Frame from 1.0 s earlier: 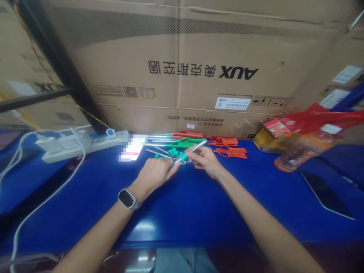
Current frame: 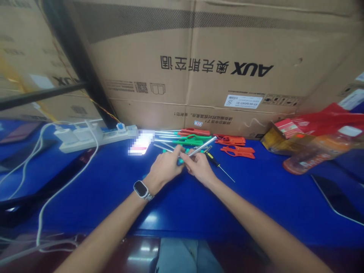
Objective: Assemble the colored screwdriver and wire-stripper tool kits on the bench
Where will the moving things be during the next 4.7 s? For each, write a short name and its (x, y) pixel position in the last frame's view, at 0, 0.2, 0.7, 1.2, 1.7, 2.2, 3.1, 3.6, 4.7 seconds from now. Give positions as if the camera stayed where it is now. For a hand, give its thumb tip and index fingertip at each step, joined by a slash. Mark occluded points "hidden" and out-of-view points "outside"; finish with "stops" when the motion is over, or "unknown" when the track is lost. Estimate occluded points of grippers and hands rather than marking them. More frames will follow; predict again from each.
blue long-neck lighter: (179, 162) (182, 152) (188, 148) (186, 151) (176, 158) (180, 172) (171, 174) stops
black and yellow screwdriver: (216, 163) (216, 163) (216, 163) (216, 163) (216, 163) (216, 163) (211, 140) (194, 142) (201, 141)
small green plastic collar: (181, 161) (184, 148) (182, 148) (181, 148) (168, 154) (166, 161) (161, 175) stops
left hand: (182, 162)/(184, 153) (193, 146)/(189, 154) (182, 132)/(189, 140) (182, 138)/(185, 143) (169, 143)/(174, 146) (190, 186)/(191, 171) (186, 146)/(184, 150) (181, 149)/(182, 151) (182, 152)/(181, 150)
right hand: (180, 153)/(189, 161) (198, 145)/(197, 155) (191, 159)/(191, 157) (191, 162)/(192, 151) (197, 169)/(192, 164) (193, 166)/(194, 175) (205, 136)/(208, 138) (189, 143)/(191, 143) (195, 139)/(197, 141)

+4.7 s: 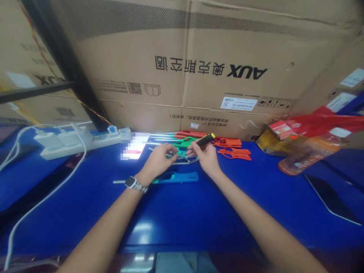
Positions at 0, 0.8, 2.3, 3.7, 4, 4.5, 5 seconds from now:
blue long-neck lighter: (166, 179) (166, 179) (181, 170) (179, 173) (179, 173) (176, 171) (177, 169)
black and yellow screwdriver: (199, 144) (217, 146) (205, 150) (200, 148) (199, 147) (199, 151) (199, 152)
left hand: (178, 155)/(177, 154) (192, 162)/(190, 159) (192, 175)/(190, 169) (194, 162)/(193, 160) (195, 161)/(193, 164) (180, 176)/(182, 166) (187, 174)/(188, 165)
right hand: (191, 142)/(193, 144) (202, 141)/(202, 151) (191, 148)/(194, 150) (186, 149)/(187, 147) (188, 150)/(188, 148) (189, 155)/(195, 151) (191, 153)/(195, 147)

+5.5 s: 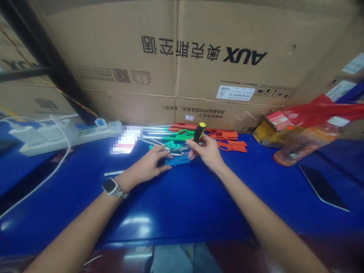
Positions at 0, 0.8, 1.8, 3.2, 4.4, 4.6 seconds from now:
blue long-neck lighter: (169, 162) (159, 166) (160, 166) (158, 169) stops
black and yellow screwdriver: (197, 138) (187, 138) (187, 134) (188, 136) (190, 135) (186, 133)
left hand: (172, 166)/(173, 160) (185, 172)/(181, 158) (187, 167)/(176, 160) stops
right hand: (186, 140)/(190, 142) (178, 142)/(183, 140) (185, 137)/(183, 140) (177, 142)/(187, 140) (176, 138)/(186, 137) (183, 138)/(181, 140)

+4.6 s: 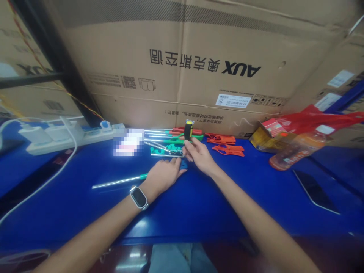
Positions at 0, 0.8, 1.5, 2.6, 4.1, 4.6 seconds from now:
blue long-neck lighter: (159, 171) (158, 171) (159, 171) (158, 175) (177, 132) (180, 136)
black and yellow screwdriver: (188, 136) (188, 138) (192, 141) (205, 142) (203, 172) (203, 172)
left hand: (184, 170)/(177, 165) (185, 171)/(178, 165) (184, 171)/(176, 164) (186, 172)/(177, 164) (165, 134)/(168, 135) (171, 130)/(172, 130)
right hand: (185, 141)/(183, 143) (182, 144)/(187, 146) (183, 146)/(187, 144) (195, 141)/(199, 149) (193, 142)/(194, 134) (180, 132)/(182, 131)

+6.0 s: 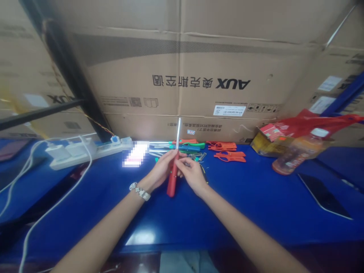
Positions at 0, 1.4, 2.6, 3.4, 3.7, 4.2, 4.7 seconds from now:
left hand: (180, 151)/(185, 156) (177, 165)/(175, 168) (178, 166)/(177, 164) stops
right hand: (175, 161)/(177, 165) (204, 143)/(205, 151) (201, 149)/(207, 155) (206, 142)/(211, 157) (204, 147)/(204, 155) (201, 148)/(210, 161) (202, 146)/(206, 158)

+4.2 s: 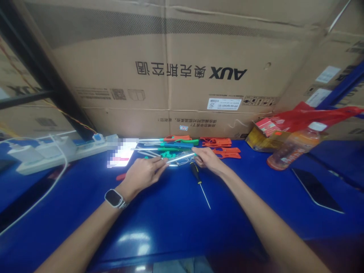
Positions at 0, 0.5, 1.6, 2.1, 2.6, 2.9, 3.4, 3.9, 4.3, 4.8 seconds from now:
red long-neck lighter: (163, 165) (162, 163) (166, 163) (166, 166) (163, 165) (164, 165) (168, 151) (174, 143) (171, 139) (170, 139)
small green plastic collar: (195, 154) (196, 151) (188, 152) (172, 163) (168, 164) (167, 164) (167, 150) (167, 139) (165, 138) (164, 139)
left hand: (168, 165)/(168, 162) (167, 165)/(168, 162) (169, 164)/(171, 163) (173, 167)/(171, 151) (168, 167)/(169, 151) (168, 167)/(170, 153) (167, 132)/(170, 141) (167, 139)/(168, 146) (161, 146)/(160, 150) (163, 157)/(164, 159)
right hand: (192, 146)/(203, 160) (194, 144)/(198, 156) (188, 144)/(192, 157) (171, 156)/(179, 165) (167, 160)/(173, 162) (163, 160)/(173, 164) (165, 173)/(170, 161) (182, 150)/(182, 143) (181, 141)/(177, 136) (182, 140)/(179, 134)

